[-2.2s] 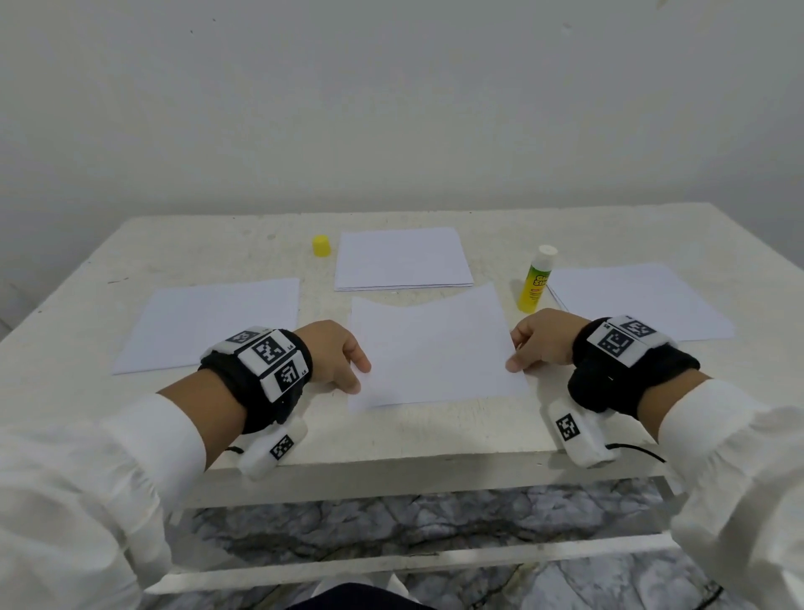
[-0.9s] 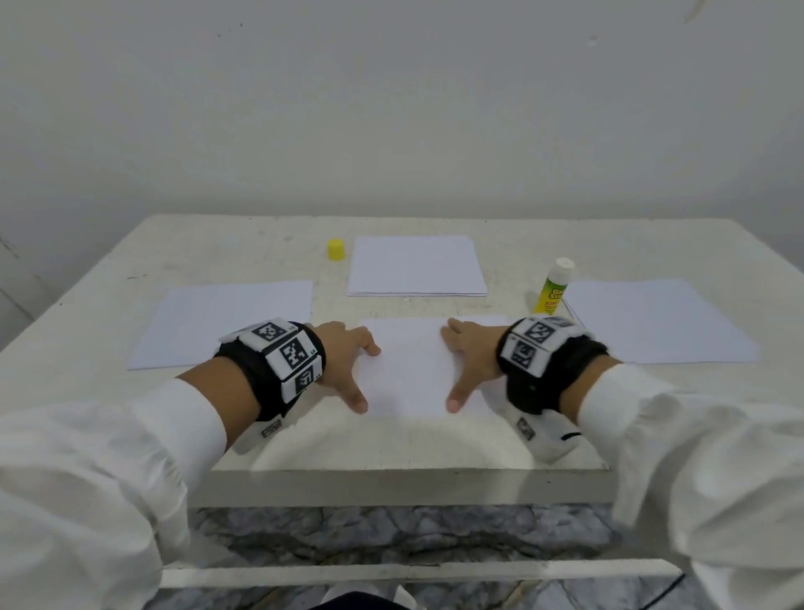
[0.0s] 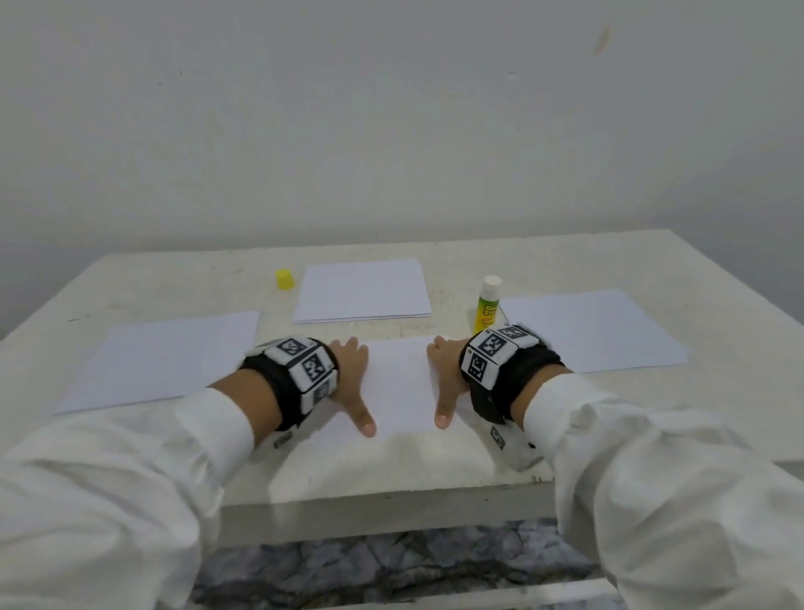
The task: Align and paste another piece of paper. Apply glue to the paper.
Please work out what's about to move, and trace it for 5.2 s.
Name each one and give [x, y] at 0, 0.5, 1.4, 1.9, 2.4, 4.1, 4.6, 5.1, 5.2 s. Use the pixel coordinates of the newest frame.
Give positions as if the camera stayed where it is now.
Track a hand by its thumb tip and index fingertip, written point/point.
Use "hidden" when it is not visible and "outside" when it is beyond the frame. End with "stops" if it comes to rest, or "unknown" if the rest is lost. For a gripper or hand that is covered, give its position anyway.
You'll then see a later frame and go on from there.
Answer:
white paper sheet: [400, 386] [400, 386] [400, 386] [400, 386] [359, 341] [361, 290] stops
left hand: [373, 429]/[362, 339] [304, 439]/[314, 344] [307, 438]/[313, 347] [331, 409]/[315, 319] [292, 348]/[306, 327] [540, 377]/[516, 365] unknown
right hand: [434, 424]/[435, 347] [405, 428]/[361, 386] [439, 421]/[424, 337] [439, 427]/[415, 341] [413, 368]/[424, 339] [590, 355]/[594, 359] unknown

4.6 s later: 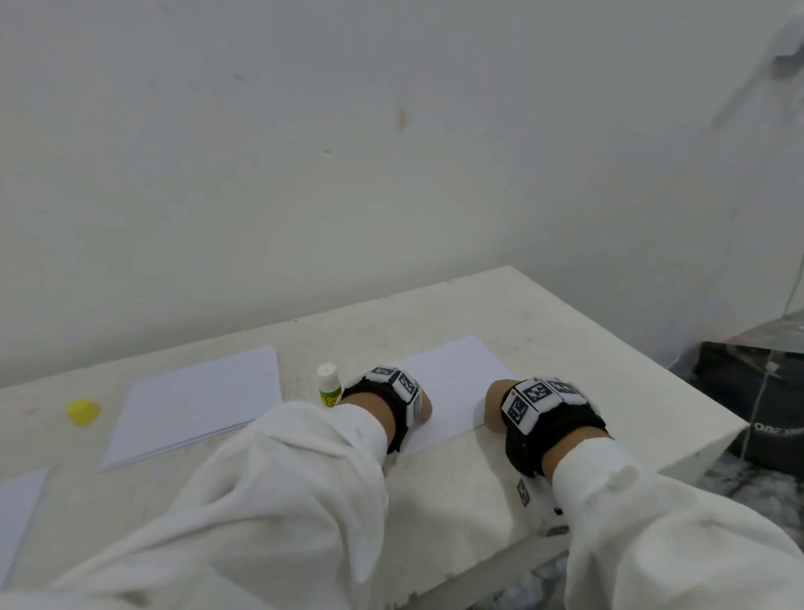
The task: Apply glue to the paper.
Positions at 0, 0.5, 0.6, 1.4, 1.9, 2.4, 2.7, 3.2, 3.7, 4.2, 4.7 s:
yellow glue stick: [329, 386] [329, 386] [329, 386] [329, 386] [329, 386] [334, 392] [323, 387] [170, 423] [93, 467] [256, 417] [89, 473]
white paper sheet: [450, 387] [450, 386] [448, 386] [443, 369] [448, 435] [235, 514] stops

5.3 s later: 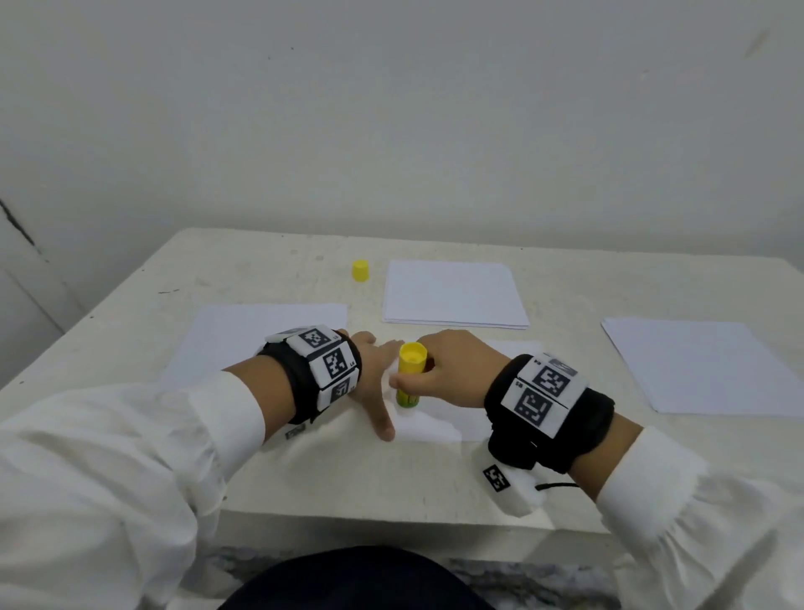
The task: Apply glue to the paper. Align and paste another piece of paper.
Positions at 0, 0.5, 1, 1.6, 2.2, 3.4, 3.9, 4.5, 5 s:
yellow glue stick: [410, 375] [509, 393] [572, 331] [556, 322] [587, 390] [596, 329] stops
white paper sheet: [249, 337] [249, 337] [249, 337] [249, 337] [249, 337] [249, 337] [249, 337] [279, 347] [278, 325]
left hand: [401, 448]/[405, 364] [392, 439]/[398, 344] [394, 435]/[395, 359] [535, 416]/[513, 353] [531, 417]/[512, 350] [514, 385]/[509, 354] [256, 363]/[253, 340] [210, 369]/[212, 345] [218, 361]/[199, 306]
right hand: [391, 376]/[421, 382] [487, 390]/[519, 397] [552, 325]/[587, 342] [537, 318]/[570, 327] [562, 389]/[593, 393] [577, 368]/[608, 374] [337, 350]/[375, 347] [299, 372]/[341, 329] [320, 332]/[334, 330]

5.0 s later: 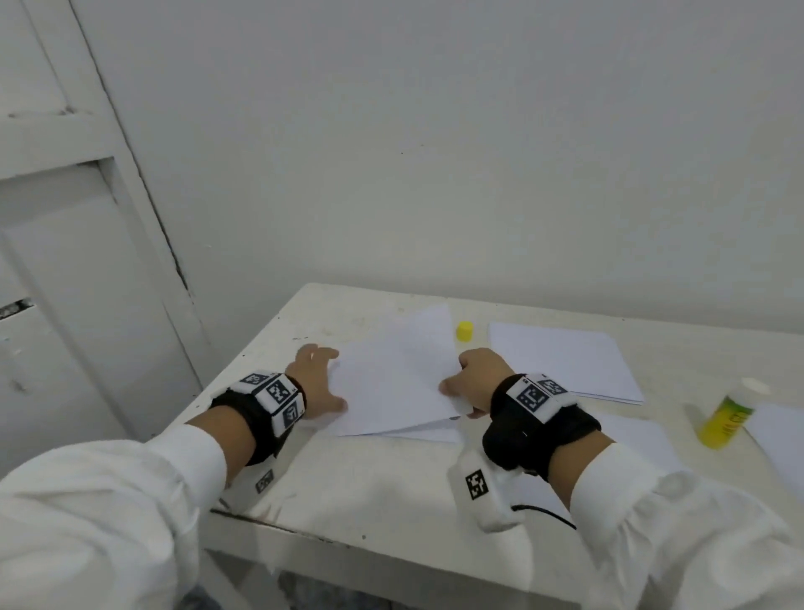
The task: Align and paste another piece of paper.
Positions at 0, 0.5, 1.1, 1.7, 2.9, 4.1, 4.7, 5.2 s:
white paper sheet: [393, 376] [585, 405] [634, 465] [624, 467] [631, 473] stops
left hand: [348, 405]/[333, 353] [492, 412]/[499, 396] [527, 464]/[529, 445] [513, 472]/[519, 452] stops
right hand: [443, 387]/[457, 387] [645, 437]/[649, 434] [676, 498]/[706, 488] [672, 502]/[697, 494] [694, 510]/[695, 493] [696, 518]/[692, 492] [697, 517]/[693, 491] [702, 519]/[701, 499]

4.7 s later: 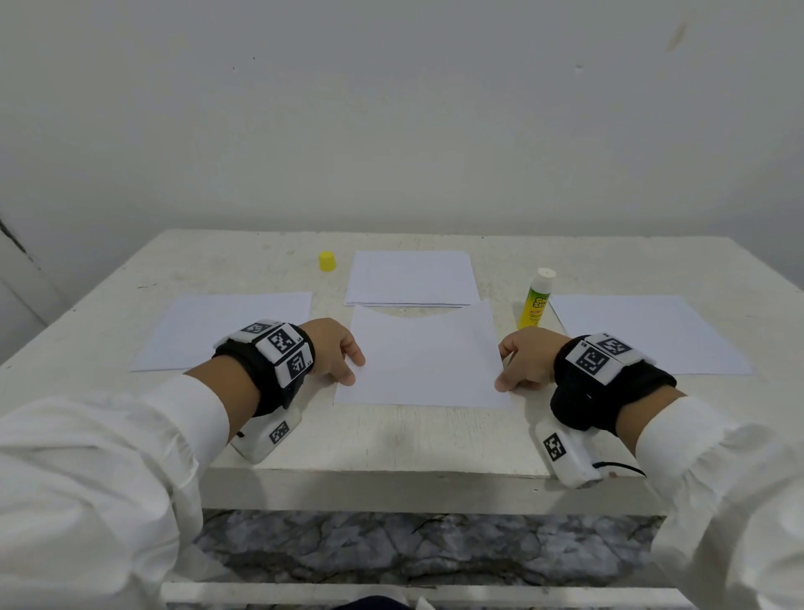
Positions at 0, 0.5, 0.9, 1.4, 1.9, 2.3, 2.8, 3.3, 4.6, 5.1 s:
white paper sheet: [422, 358] [424, 357] [423, 355] [423, 357] [379, 354] [379, 354] [379, 354] [379, 354] [410, 332] [412, 267]
left hand: [353, 379]/[360, 362] [352, 379]/[360, 362] [353, 378]/[360, 362] [353, 378]/[360, 363] [353, 391]/[364, 337] [353, 396]/[358, 322] [398, 398]/[392, 316] [416, 396]/[384, 320] [331, 336]/[349, 321] [375, 297]/[362, 262]
right hand: [498, 388]/[504, 370] [501, 389]/[508, 376] [502, 384]/[504, 375] [501, 388]/[507, 372] [433, 396]/[451, 361] [385, 396]/[391, 318] [470, 399]/[472, 328] [470, 400]/[473, 340] [458, 353]/[466, 331] [441, 293]/[461, 281]

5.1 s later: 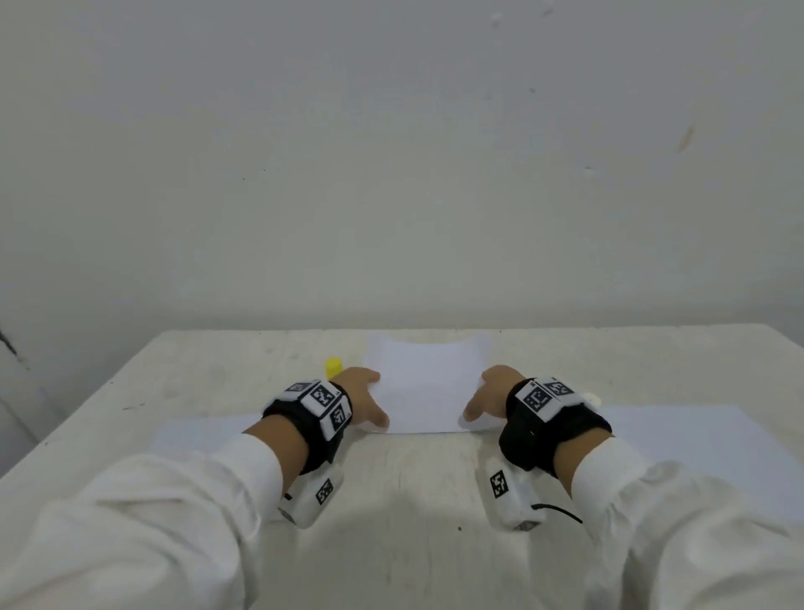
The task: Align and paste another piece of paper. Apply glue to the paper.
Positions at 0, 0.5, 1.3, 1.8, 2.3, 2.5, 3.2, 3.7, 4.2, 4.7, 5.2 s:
yellow glue stick: [592, 401] [592, 401] [592, 401] [592, 401] [592, 401] [592, 401] [581, 430] [481, 397] [363, 452] [479, 445] [477, 416]
white paper sheet: [703, 453] [703, 453] [703, 453] [703, 453] [753, 464] [755, 512] [479, 543] [424, 588] stops
left hand: [389, 419]/[373, 372] [392, 427]/[374, 366] [735, 503]/[672, 442] [702, 480]/[642, 430] [721, 462]/[695, 438] [674, 523]/[678, 518] [390, 522]/[394, 478] [386, 548]/[381, 490] [366, 585]/[380, 501] outside/[375, 509] [371, 609]/[363, 478]
right hand: [464, 413]/[485, 392] [463, 435]/[478, 418] [765, 499]/[758, 478] [792, 512]/[773, 515] outside/[787, 473] outside/[756, 511] [573, 465]/[568, 438] [480, 407]/[481, 390] [348, 447]/[374, 440] [465, 439]/[485, 431] [462, 418]/[479, 419]

